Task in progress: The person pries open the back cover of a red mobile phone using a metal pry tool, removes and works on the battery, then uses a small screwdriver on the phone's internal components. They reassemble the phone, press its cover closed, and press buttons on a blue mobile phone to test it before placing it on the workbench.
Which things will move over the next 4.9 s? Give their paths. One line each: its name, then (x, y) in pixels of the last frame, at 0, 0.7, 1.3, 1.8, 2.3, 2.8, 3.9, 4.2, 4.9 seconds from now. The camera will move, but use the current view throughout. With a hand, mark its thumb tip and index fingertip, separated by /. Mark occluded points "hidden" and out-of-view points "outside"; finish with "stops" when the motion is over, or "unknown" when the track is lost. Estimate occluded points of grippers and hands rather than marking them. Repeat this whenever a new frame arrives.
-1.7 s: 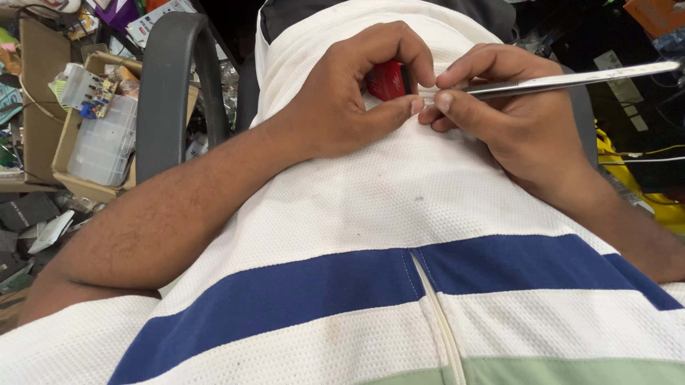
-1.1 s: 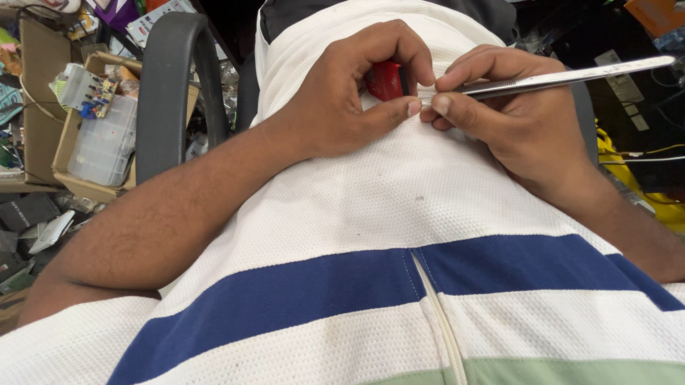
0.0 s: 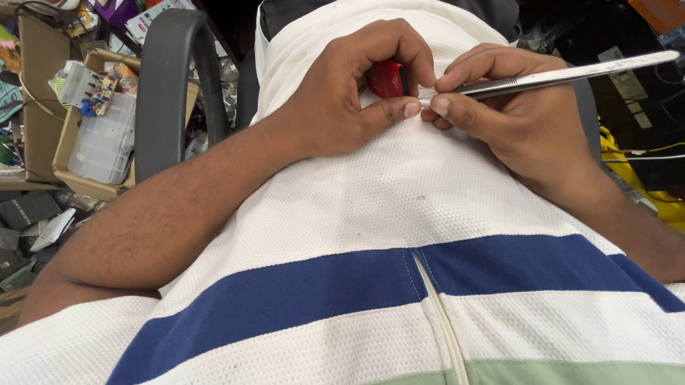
left hand: (420, 107)/(416, 89) (417, 104)/(414, 89) (419, 106)/(413, 90) (421, 106)/(413, 88) (420, 106)/(415, 90) (419, 106)/(412, 87) (399, 108)/(415, 82) (403, 109)/(416, 82) (405, 107)/(417, 81)

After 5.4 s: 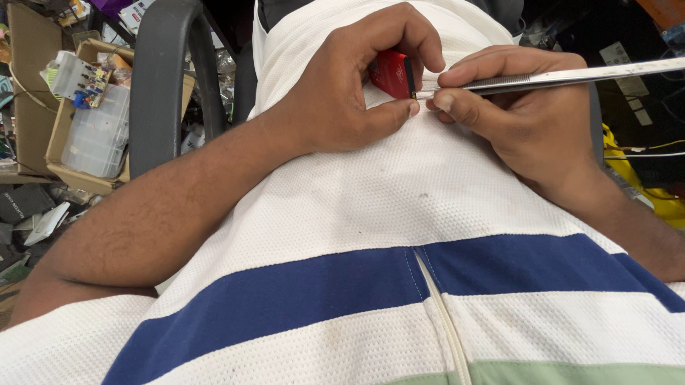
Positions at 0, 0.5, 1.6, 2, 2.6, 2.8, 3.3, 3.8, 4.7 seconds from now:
left hand: (403, 104)/(421, 76) (403, 104)/(422, 82) (407, 102)/(422, 84) (402, 95)/(422, 75) (405, 97)/(422, 71) (405, 94)/(430, 61) (409, 96)/(429, 56) (407, 98)/(427, 57) (414, 96)/(427, 46)

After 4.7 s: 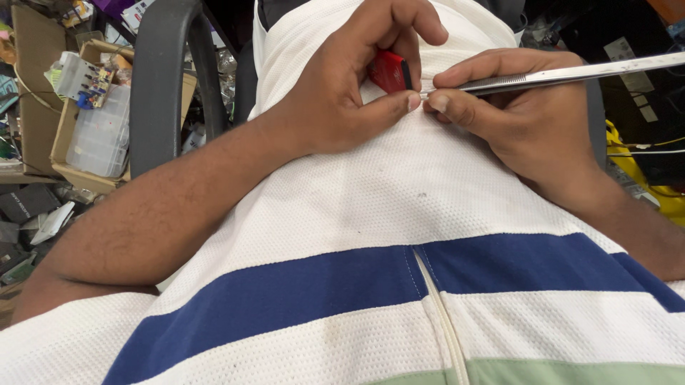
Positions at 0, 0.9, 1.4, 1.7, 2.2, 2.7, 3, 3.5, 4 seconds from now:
left hand: (415, 95)/(427, 45) (382, 91)/(430, 54) (385, 86)/(431, 51) (392, 86)/(429, 53) (392, 87)/(430, 54) (382, 89)/(428, 51) (389, 88)/(426, 49) (384, 86)/(426, 49) (383, 87)/(428, 51)

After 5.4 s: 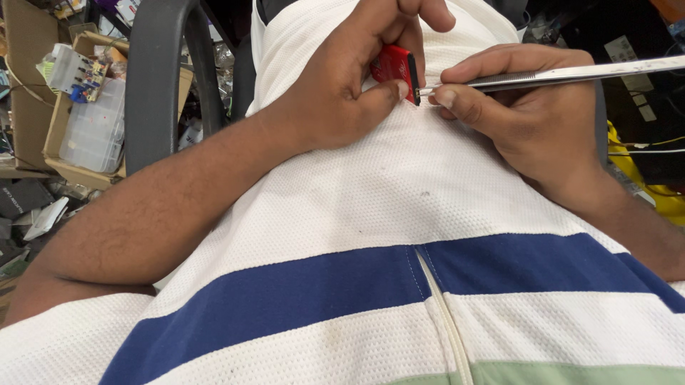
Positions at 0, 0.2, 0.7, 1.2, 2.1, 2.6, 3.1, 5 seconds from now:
red phone battery: (396, 71) (395, 69) (395, 70) (396, 70) (397, 70) (397, 69) (399, 64) outside
long flat metal pry tool: (562, 75) (562, 75) (560, 75) (561, 75) (564, 73) (564, 74) (576, 74) outside
left hand: (389, 84)/(427, 27) (395, 82)/(432, 23) (393, 82)/(431, 25) (391, 84)/(430, 31) (389, 82)/(429, 34) (394, 84)/(433, 27) (403, 74)/(433, 23) outside
right hand: (444, 89)/(445, 76) (446, 91)/(446, 78) (446, 89)/(444, 78) (445, 90)/(446, 77) (447, 88)/(447, 76) (449, 88)/(447, 77) (464, 78)/(459, 72) outside

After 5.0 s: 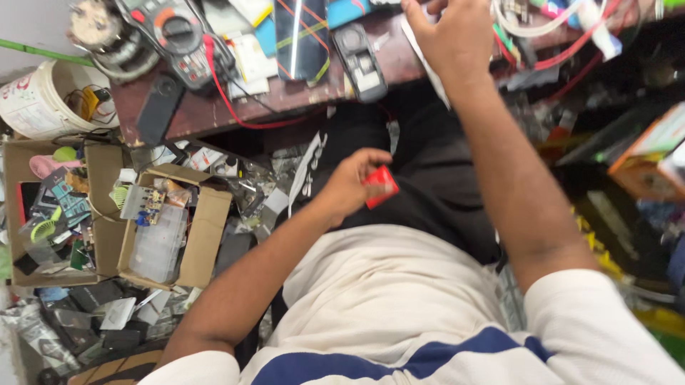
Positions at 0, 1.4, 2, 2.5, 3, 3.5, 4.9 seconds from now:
red phone battery: (379, 186) (400, 69) (397, 89) hidden hidden hidden hidden
blue keypad mobile phone: hidden (376, 85) (384, 70) (383, 70) (379, 105) (384, 110) (385, 102)
left hand: (397, 183)/(398, 158) (385, 75)/(401, 27) (405, 87)/(394, 44) (388, 87)/(374, 67) (378, 108)/(376, 104) (384, 110)/(380, 111) (382, 103)/(379, 97)
right hand: outside (410, 124)/(402, 90) (409, 125)/(406, 88) (392, 125)/(397, 91) (403, 134)/(400, 107) (404, 137)/(403, 111) (400, 134)/(400, 105)

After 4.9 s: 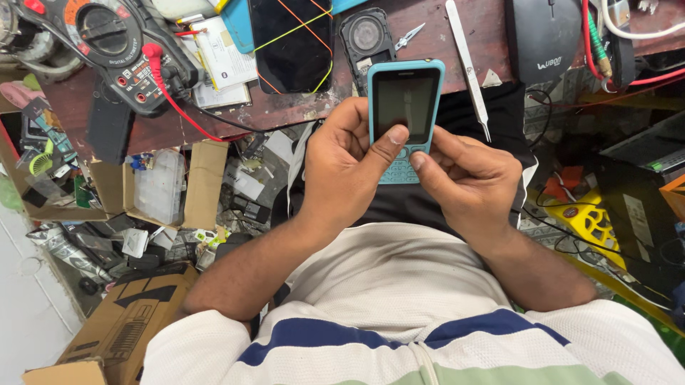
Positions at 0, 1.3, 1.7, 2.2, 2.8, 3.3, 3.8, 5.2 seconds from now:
blue keypad mobile phone: (404, 122) (397, 123) (398, 124) (399, 126) (401, 125) (403, 131) (398, 134) (399, 139)
left hand: (399, 132)/(395, 118) (395, 131)/(389, 124) (396, 131)/(390, 124) (397, 134)/(390, 124) (398, 132)/(393, 124) (401, 142)/(396, 133) (400, 143)/(392, 135) (402, 147)/(396, 140)

